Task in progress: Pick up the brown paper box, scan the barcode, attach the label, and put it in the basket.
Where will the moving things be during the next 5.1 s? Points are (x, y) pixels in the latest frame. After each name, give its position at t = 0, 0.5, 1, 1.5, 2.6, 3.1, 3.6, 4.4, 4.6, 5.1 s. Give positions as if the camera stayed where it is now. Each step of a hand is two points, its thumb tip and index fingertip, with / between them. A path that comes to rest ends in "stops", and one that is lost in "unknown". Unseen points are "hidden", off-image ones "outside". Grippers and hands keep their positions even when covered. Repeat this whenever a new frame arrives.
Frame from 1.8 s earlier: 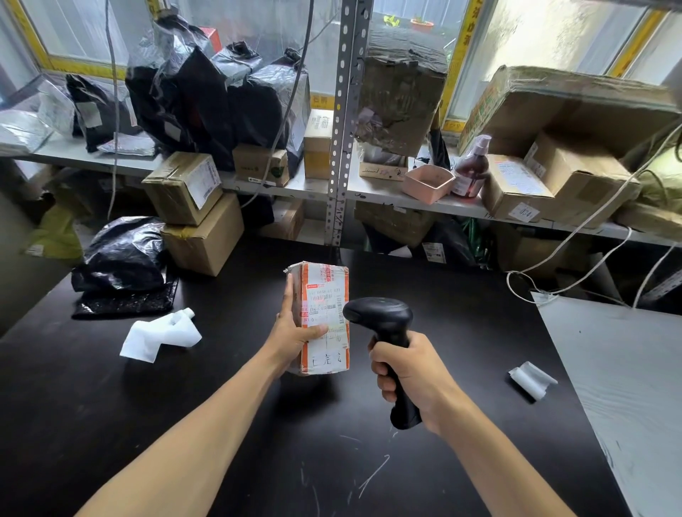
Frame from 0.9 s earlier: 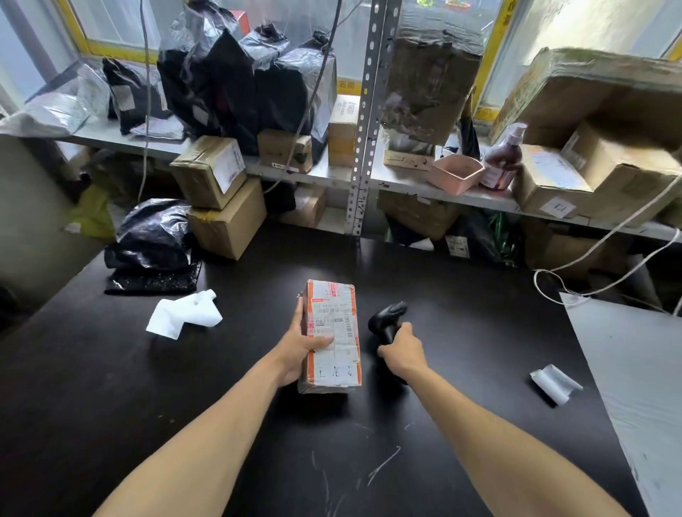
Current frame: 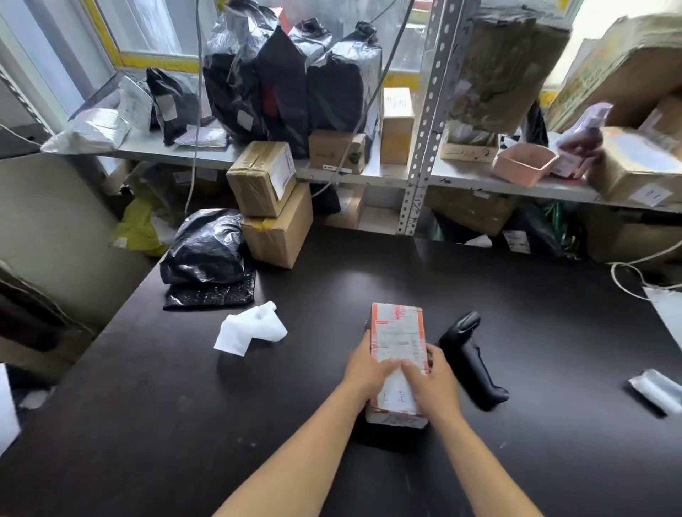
white and orange parcel box: (397, 362) (375, 378) (368, 393) (382, 417) stops
white strip of label paper: (250, 327) (245, 332) (302, 373) (390, 397) (372, 384) (351, 352) (404, 401) (403, 408) (409, 413) (406, 421)
left hand: (399, 363)/(394, 334) (264, 320)/(272, 296) (293, 352)/(297, 325) (402, 378)/(391, 344) (353, 338)/(366, 325) (328, 356)/(338, 307) (358, 329)/(361, 296) (361, 321)/(354, 312) (364, 325)/(366, 323) (375, 328)/(367, 319)
right hand: (401, 363)/(414, 346) (385, 370)/(397, 355) (388, 390)/(392, 373) (375, 343)/(384, 350) (357, 367)/(355, 361) (355, 346)/(360, 364) (374, 336)/(372, 334) (380, 330)/(375, 338) (387, 329)/(373, 333) (380, 347)/(356, 341)

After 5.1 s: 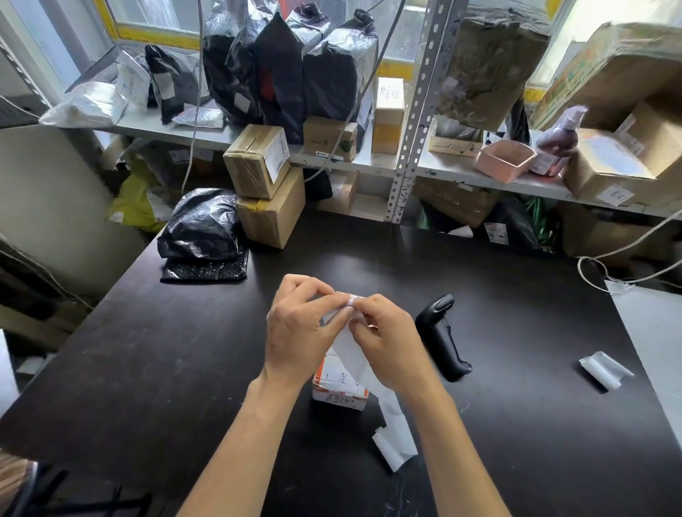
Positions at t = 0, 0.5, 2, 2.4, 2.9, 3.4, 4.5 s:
white and orange parcel box: (340, 368) (340, 368) (340, 368) (340, 368) (340, 368) (349, 345) outside
white strip of label paper: (375, 382) (380, 388) (474, 388) stops
white sticker with black characters: (346, 300) (345, 306) (364, 312) (352, 350) (344, 380) (338, 383) outside
left hand: (351, 300)/(345, 293) (337, 304)/(344, 303) (360, 327)/(359, 312) (343, 343)/(345, 343) (340, 362)/(325, 363) (337, 386)/(333, 342) outside
right hand: (355, 317)/(334, 311) (354, 319)/(340, 318) (369, 314)/(365, 323) (358, 351)/(360, 352) (351, 370)/(359, 375) (343, 386)/(354, 352) outside

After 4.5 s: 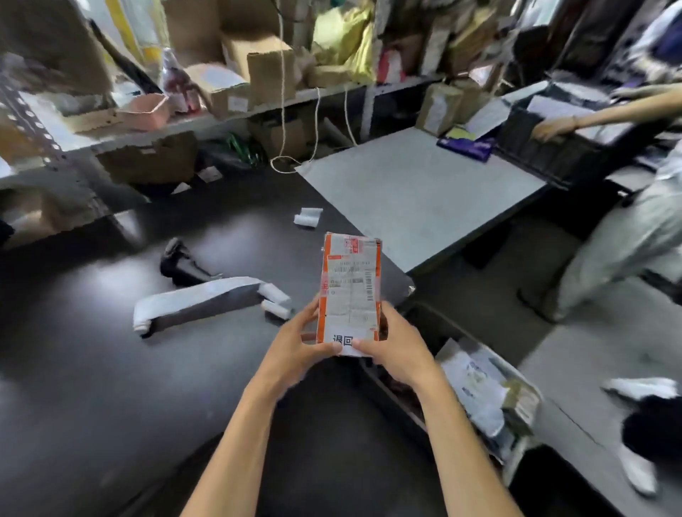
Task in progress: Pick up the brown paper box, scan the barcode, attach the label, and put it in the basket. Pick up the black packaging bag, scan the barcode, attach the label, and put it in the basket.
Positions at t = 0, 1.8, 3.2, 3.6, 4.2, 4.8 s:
white and orange parcel box: (351, 293) (413, 344) (464, 328) hidden hidden hidden
white sticker with black characters: (344, 340) (401, 364) (462, 338) hidden hidden hidden
left hand: (343, 349)/(329, 296) (402, 362)/(404, 346) (456, 335)/(451, 311) (334, 353)/(327, 318) outside outside
right hand: (351, 340)/(358, 298) (410, 365)/(416, 361) (498, 334)/(498, 321) (391, 337)/(387, 316) (93, 343)/(97, 326) outside

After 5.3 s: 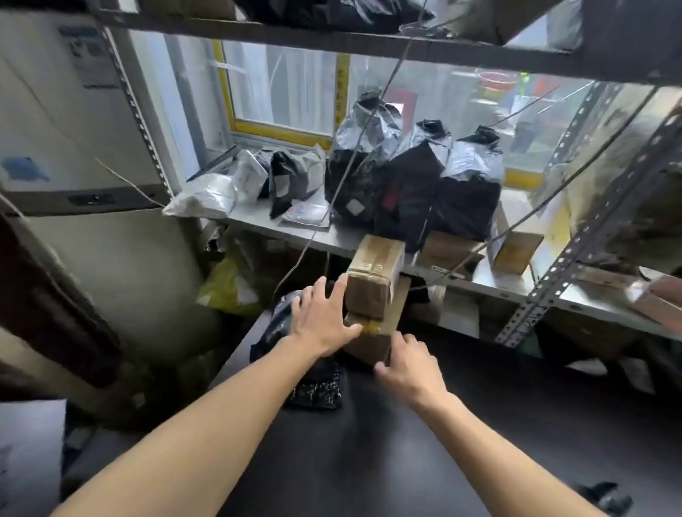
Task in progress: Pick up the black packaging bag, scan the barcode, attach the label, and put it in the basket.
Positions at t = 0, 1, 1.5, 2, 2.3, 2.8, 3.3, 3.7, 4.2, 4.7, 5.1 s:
black barcode scanner: (605, 499) (605, 499) outside (600, 493) (612, 509) outside (590, 492) (558, 500) outside stops
small brown box with white shipping label: (374, 275) (487, 404) (528, 496) (512, 471) (506, 467) (519, 474) (506, 504) outside outside stops
left hand: (361, 326)/(342, 273) (498, 408)/(455, 356) (534, 508)/(476, 432) (527, 485)/(448, 410) (510, 476)/(439, 402) (513, 477)/(444, 399) (485, 499)/(435, 435) (471, 504)/(446, 466) (467, 512)/(426, 463) (500, 506)/(505, 498) outside/(559, 511)
right hand: (380, 360)/(389, 344) (507, 410)/(499, 394) outside/(659, 510) (597, 492)/(595, 491) (592, 504)/(600, 512) (602, 505)/outside (583, 510)/(584, 498) outside/(561, 495) outside outside outside

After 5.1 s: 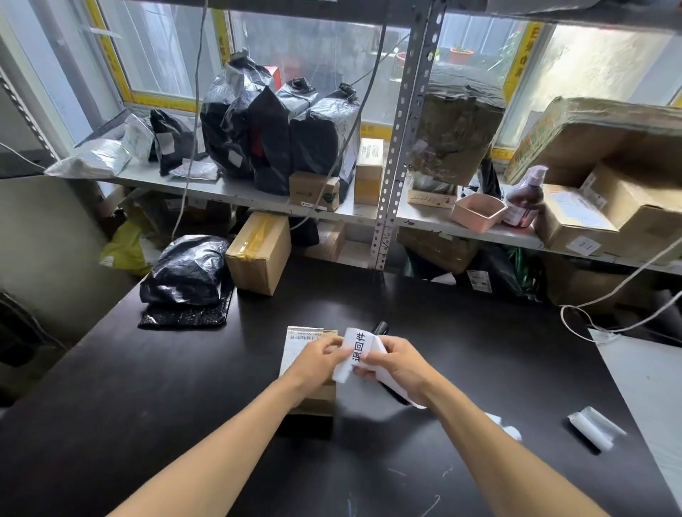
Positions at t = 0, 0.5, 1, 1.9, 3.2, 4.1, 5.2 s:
white strip of label paper: (384, 373) (383, 401) (391, 435) (408, 438) (411, 424) (420, 383) (420, 383)
small brown box with white shipping label: (309, 373) (309, 373) (309, 373) (309, 373) (309, 373) (309, 373) (381, 368)
white sticker with black characters: (358, 349) (350, 341) (346, 349) (356, 356) (327, 351) (300, 377) (370, 386)
left hand: (350, 348)/(353, 346) (347, 343)/(344, 341) (345, 337)/(343, 340) (350, 351)/(352, 349) (315, 341)/(310, 328) (290, 376)/(279, 371) (360, 368)/(359, 355)
right hand: (359, 363)/(354, 358) (348, 335)/(347, 342) (348, 341)/(340, 347) (357, 360)/(353, 354) (330, 340)/(332, 349) (309, 374)/(314, 377) (387, 383)/(394, 381)

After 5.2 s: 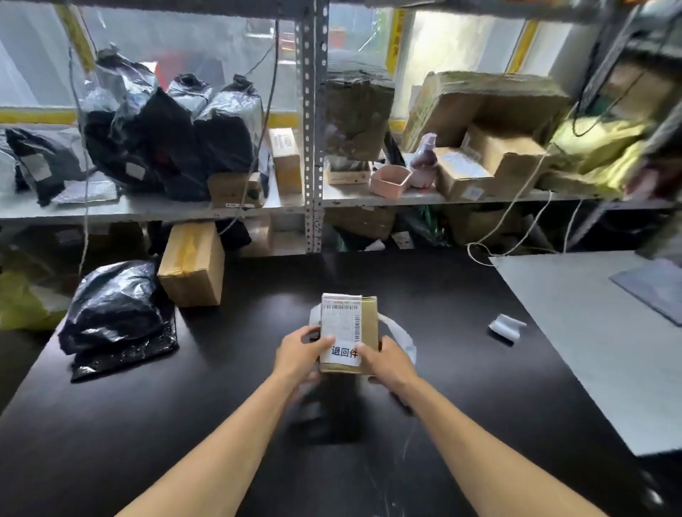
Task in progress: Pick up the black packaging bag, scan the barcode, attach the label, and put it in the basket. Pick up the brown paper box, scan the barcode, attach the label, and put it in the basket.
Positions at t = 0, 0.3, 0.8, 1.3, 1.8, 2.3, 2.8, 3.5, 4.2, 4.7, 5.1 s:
small brown box with white shipping label: (348, 334) (487, 357) outside outside outside outside outside hidden hidden hidden hidden
white sticker with black characters: (344, 351) (483, 376) outside outside outside outside outside hidden hidden hidden hidden
left hand: (332, 339)/(327, 329) (470, 358)/(463, 346) outside outside outside outside outside (665, 488)/(647, 427) (277, 444)/(230, 395) (155, 418)/(102, 381) (115, 332)/(91, 289)
right hand: (358, 344)/(362, 341) (494, 369)/(495, 373) outside outside outside outside outside outside (354, 407)/(340, 373) (213, 394)/(202, 360) (157, 338)/(160, 318)

